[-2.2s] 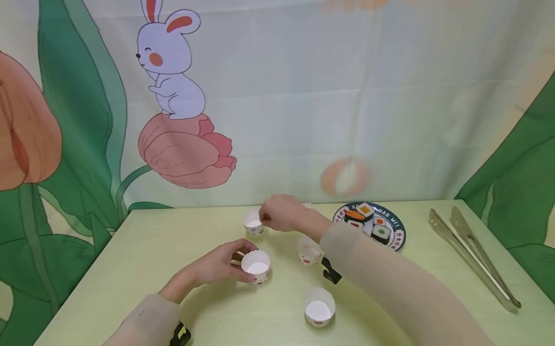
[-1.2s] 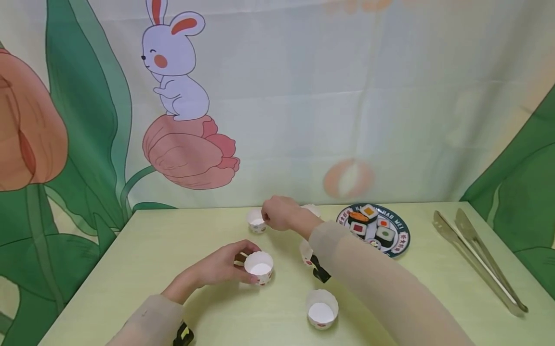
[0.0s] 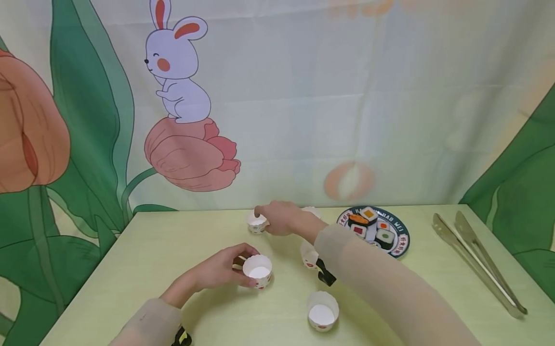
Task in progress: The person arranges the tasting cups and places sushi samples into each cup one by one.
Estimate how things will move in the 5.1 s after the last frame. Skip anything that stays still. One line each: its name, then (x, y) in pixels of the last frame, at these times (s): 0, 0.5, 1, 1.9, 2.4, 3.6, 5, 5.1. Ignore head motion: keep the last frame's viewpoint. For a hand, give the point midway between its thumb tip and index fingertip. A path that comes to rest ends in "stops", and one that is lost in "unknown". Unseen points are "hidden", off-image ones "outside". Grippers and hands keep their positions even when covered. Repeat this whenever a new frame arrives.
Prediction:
white patterned paper cup: (258, 268) (257, 268) (257, 268) (256, 269) (255, 269) (254, 268) (252, 257) (252, 253)
right hand: (257, 218) (258, 231) (260, 240) (265, 265) (266, 266) (266, 263) (263, 249) (263, 246)

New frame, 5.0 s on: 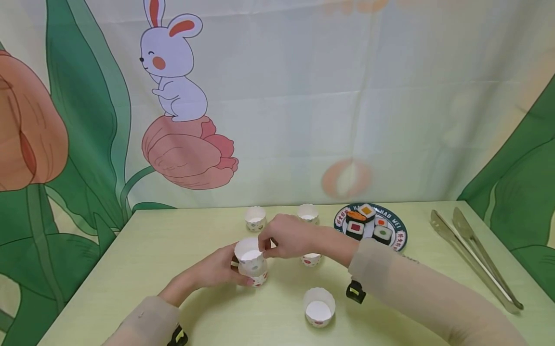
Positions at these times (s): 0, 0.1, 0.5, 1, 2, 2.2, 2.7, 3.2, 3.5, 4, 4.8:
white patterned paper cup: (249, 255) (249, 251) (249, 237) (252, 230) (252, 247) (250, 250) (246, 256) stops
white patterned paper cup: (254, 275) (253, 274) (249, 273) (243, 278) (239, 289) (238, 292) (235, 297) (233, 301) stops
left hand: (252, 256) (251, 255) (249, 257) (242, 266) (239, 275) (238, 277) (236, 282) (233, 287) (233, 288) (233, 284) (234, 266)
right hand: (260, 246) (260, 243) (259, 232) (260, 226) (265, 238) (261, 243) (256, 248) (254, 248) (253, 246) (259, 239) (272, 233)

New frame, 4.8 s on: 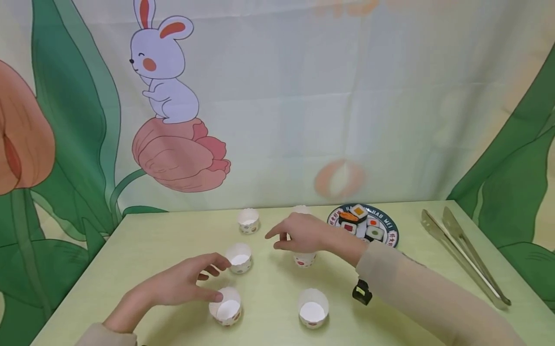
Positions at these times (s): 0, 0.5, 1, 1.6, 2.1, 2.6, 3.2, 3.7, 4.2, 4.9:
left hand: (227, 268) (237, 252) (249, 246) (259, 238) (266, 230) (279, 220) (284, 214) (286, 209) stops
right hand: (266, 235) (275, 235) (287, 233) (297, 231) (305, 233) (308, 232) (311, 234) (312, 233) (313, 234) (318, 234)

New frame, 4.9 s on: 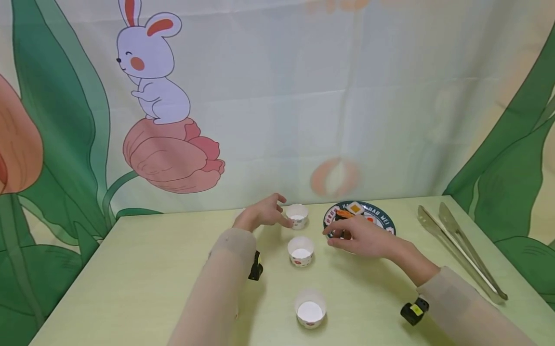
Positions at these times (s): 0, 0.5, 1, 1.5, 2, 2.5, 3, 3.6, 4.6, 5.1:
metal tongs: (461, 249) (461, 249) (461, 249) (461, 249) (461, 249) (461, 249) (461, 249) (460, 248) (463, 247) (452, 232)
right hand: (315, 233) (325, 232) (342, 227) (357, 223) (373, 220) (393, 215) (413, 219) (427, 234) (435, 237) (422, 225)

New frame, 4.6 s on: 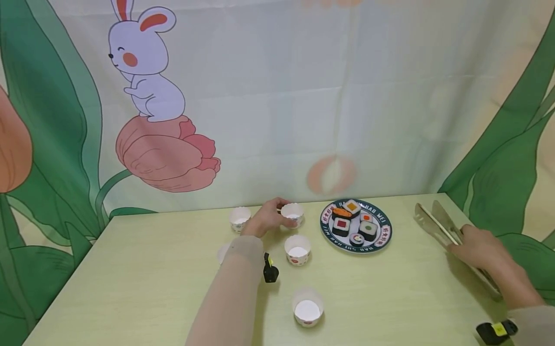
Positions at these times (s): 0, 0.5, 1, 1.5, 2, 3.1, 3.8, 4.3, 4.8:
metal tongs: (458, 244) (448, 230) (440, 225) (434, 228) (427, 233) (421, 235) (419, 231) (410, 224) (395, 216)
sushi roll with green center: (368, 231) (368, 231) (368, 231) (368, 231) (368, 231) (368, 231) (366, 227) (359, 218) (345, 211)
right hand: (431, 234) (418, 223) (410, 218) (403, 222) (396, 226) (390, 229) (389, 225) (384, 219) (372, 214)

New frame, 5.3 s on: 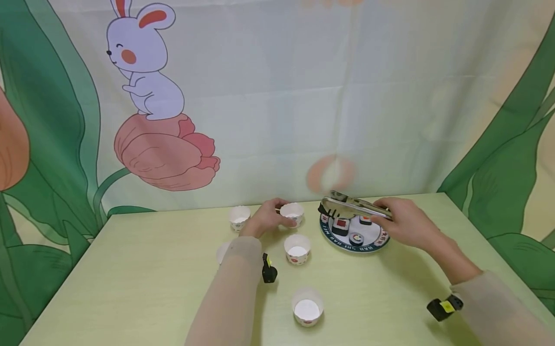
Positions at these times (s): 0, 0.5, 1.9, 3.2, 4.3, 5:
metal tongs: (376, 212) (356, 211) (335, 210) (332, 213) (342, 209) (360, 209)
sushi roll with green center: (328, 208) (312, 206) (294, 206) (291, 212) stops
right hand: (354, 210) (340, 210) (321, 206) (318, 209) (326, 208) (343, 207)

